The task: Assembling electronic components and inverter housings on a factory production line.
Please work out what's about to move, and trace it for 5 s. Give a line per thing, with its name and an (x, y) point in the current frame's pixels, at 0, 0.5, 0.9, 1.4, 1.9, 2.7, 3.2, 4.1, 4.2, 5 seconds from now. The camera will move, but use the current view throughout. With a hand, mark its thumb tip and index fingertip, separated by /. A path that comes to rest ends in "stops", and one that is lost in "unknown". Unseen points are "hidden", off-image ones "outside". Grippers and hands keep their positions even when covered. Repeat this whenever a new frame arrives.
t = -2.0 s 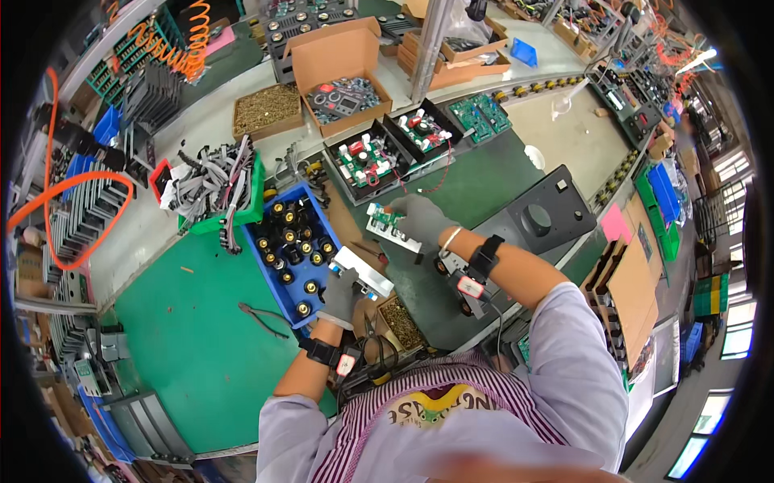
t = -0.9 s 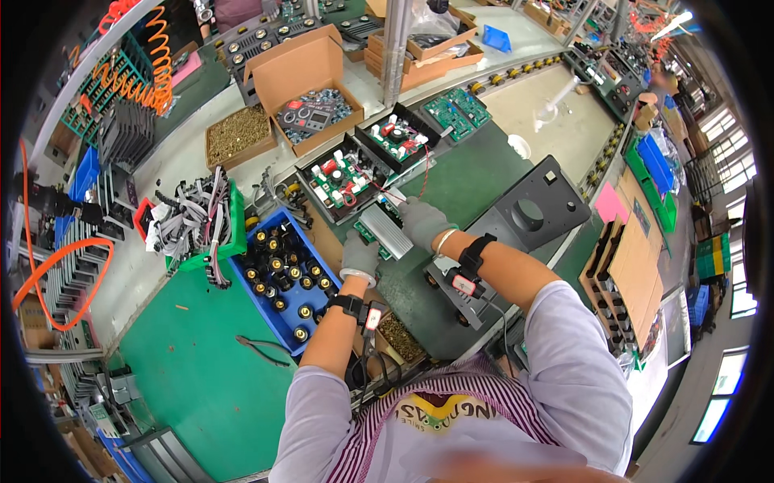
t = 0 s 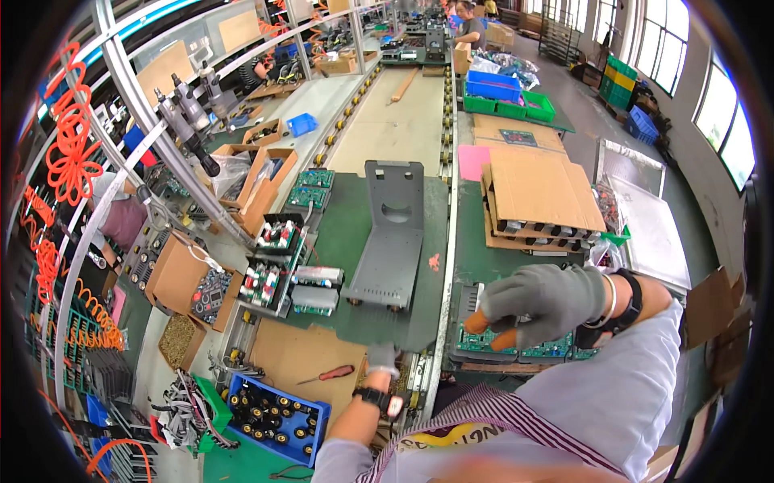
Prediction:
dark green conveyor pallet: (351, 248) (415, 86) (415, 86) (415, 86) (415, 86) (415, 86) (415, 86) hidden hidden hidden
large white tray: (647, 235) (647, 235) (647, 235) (647, 235) (647, 235) (665, 235) (686, 257) (577, 249) (564, 249) (347, 293)
left hand: (389, 346)/(387, 340) (424, 277)/(427, 266) (421, 371)/(421, 363) (584, 391)/(581, 379) (621, 370)/(617, 365) (662, 331)/(655, 333) (688, 286)/(683, 287) (550, 416)/(537, 391) (520, 415)/(510, 397) (369, 401)/(367, 407)
right hand: (501, 347)/(477, 329) (636, 371)/(630, 348) (669, 345)/(665, 327) (694, 299)/(691, 289) (643, 293)/(640, 295) (656, 267)/(653, 277) (696, 303)/(690, 315) (684, 266)/(675, 254) (678, 259)/(668, 246) (428, 245)/(419, 232)

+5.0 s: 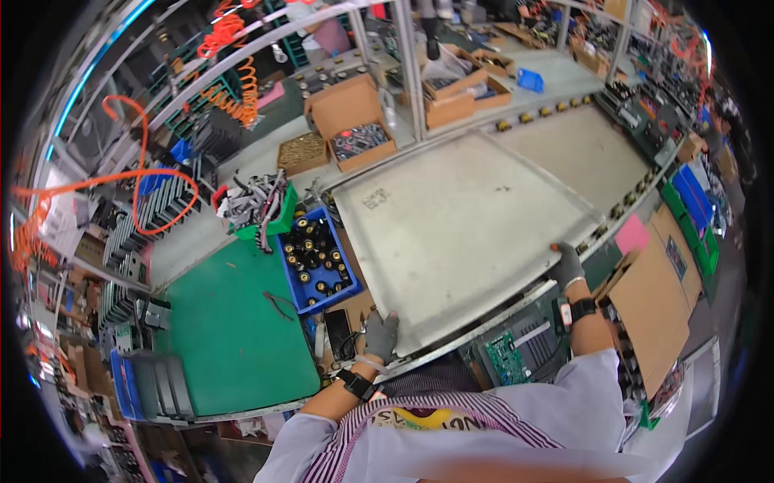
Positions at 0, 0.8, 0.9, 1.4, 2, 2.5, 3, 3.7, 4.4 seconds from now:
gray control panel with circuit board: (518, 348) (518, 348) (518, 348) (522, 358) (526, 290) (415, 248) (423, 253) (425, 247) (439, 243)
gray control panel with circuit board: (543, 409) (543, 409) (543, 409) (542, 408) (595, 333) (505, 271) (478, 286) stops
left hand: (391, 314)/(385, 316) (409, 339)/(414, 310) (423, 341)/(430, 312) (478, 364)/(518, 335) (481, 320)/(512, 272) (399, 236)/(396, 241) (427, 216)/(415, 233) (430, 240)/(428, 234) (471, 254)/(474, 247)
right hand: (547, 257)/(550, 241) (579, 388)/(589, 364) (538, 431)/(562, 404) (512, 428)/(538, 398) (585, 375)/(608, 326) (512, 265)/(500, 252) (492, 272)/(497, 260) (612, 329)/(618, 316) (614, 424)/(615, 424)

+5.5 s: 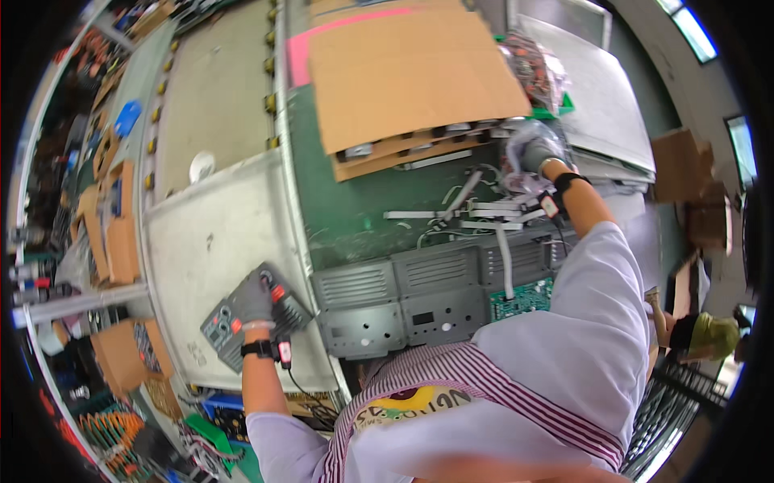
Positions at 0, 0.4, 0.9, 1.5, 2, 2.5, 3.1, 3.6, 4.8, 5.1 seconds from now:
red and black knob: hidden hidden hidden hidden hidden hidden (254, 393) (230, 340) (229, 323) (229, 322)
red and black knob: hidden hidden (519, 155) (285, 395) (281, 397) (290, 380) (267, 404) hidden hidden hidden
left hand: (265, 281)/(258, 278) (261, 275)/(255, 273) (317, 286)/(330, 283) (252, 373)/(270, 356) (266, 390)/(274, 382) (282, 375)/(292, 374) (253, 400)/(265, 388) (261, 385)/(263, 379) (254, 381)/(263, 372) (251, 381)/(263, 378)
right hand: (521, 156)/(525, 151) (529, 165)/(527, 156) (530, 171)/(514, 156) (297, 388)/(271, 385) (470, 204)/(462, 177) (518, 145)/(520, 124) (264, 393)/(251, 384) (240, 342)/(233, 335) (230, 318)/(229, 315) (232, 318)/(229, 313)

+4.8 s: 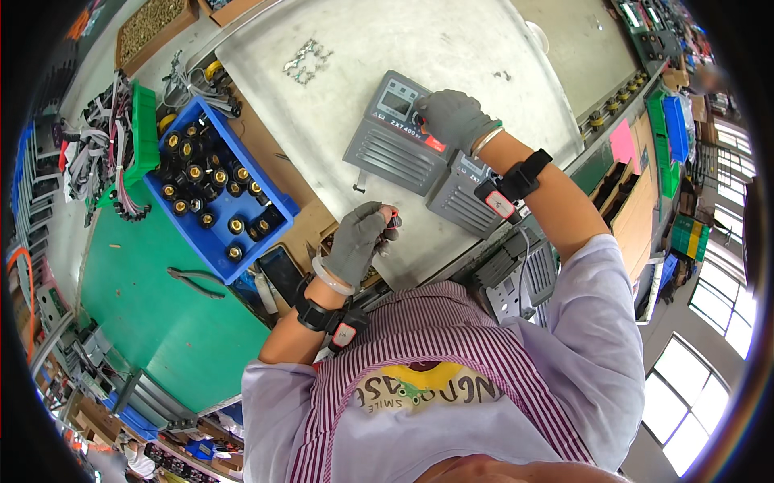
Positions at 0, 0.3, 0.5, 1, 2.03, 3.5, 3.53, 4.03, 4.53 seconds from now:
red and black knob: (394, 220) (392, 223) (396, 221) (390, 189) (447, 119) stops
red and black knob: hidden hidden hidden hidden (384, 202) (509, 197) (517, 187) (493, 175) (489, 173)
red and black knob: hidden hidden hidden hidden (380, 233) (456, 244) (456, 239) (435, 225) (441, 222)
left hand: (384, 207)/(393, 209) (380, 202)/(388, 214) (382, 203)/(389, 215) (371, 192)/(382, 191) (381, 192)/(396, 196) (464, 225)/(470, 223) (459, 225)/(465, 221) (436, 222)/(441, 221) (438, 222)/(444, 218)
right hand: (429, 123)/(425, 117) (428, 124)/(426, 115) (428, 125)/(427, 115) (409, 159)/(414, 131) (454, 127)/(446, 117) (507, 211)/(502, 189) (512, 204)/(507, 182) (496, 183)/(492, 170) (494, 180)/(490, 172)

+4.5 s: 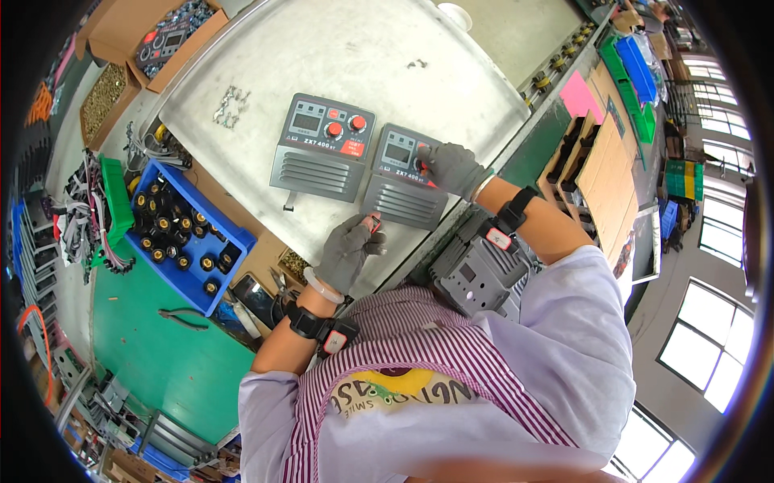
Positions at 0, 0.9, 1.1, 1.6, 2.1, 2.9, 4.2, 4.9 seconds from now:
gray control panel with circuit board: (322, 147) (322, 147) (322, 147) (322, 147) (322, 147) (261, 129) (336, 146) (323, 37)
gray control panel with circuit board: (406, 176) (406, 176) (406, 176) (406, 176) (406, 176) (397, 167) outside outside
red and black knob: (374, 223) (416, 215) (457, 159) (444, 157) (442, 158) hidden hidden hidden
left hand: (368, 225)/(378, 219) (397, 215)/(406, 212) (377, 208)/(368, 197) (374, 211)/(358, 188) (370, 208)/(354, 187) (272, 175)/(268, 175) (358, 198)/(360, 182) (327, 85)/(341, 66)
right hand: (430, 170)/(426, 163) (424, 219)/(417, 201) (454, 169)/(451, 157) (450, 164)/(445, 155) (444, 165)/(440, 154) (391, 131)/(398, 123) (380, 148)/(384, 153) (358, 39)/(361, 50)

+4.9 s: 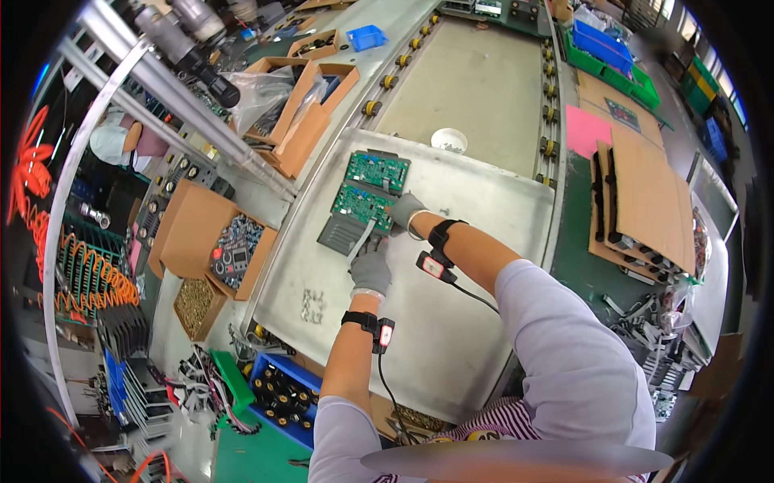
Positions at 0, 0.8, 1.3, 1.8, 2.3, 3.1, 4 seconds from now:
gray control panel with circuit board: (357, 221) (343, 195) stops
left hand: (380, 261)/(384, 239) (377, 252)/(371, 228) (356, 404)/(328, 393) outside outside outside outside
right hand: (385, 208)/(393, 215) (367, 178)/(383, 179) (341, 407)/(320, 378) outside outside outside outside

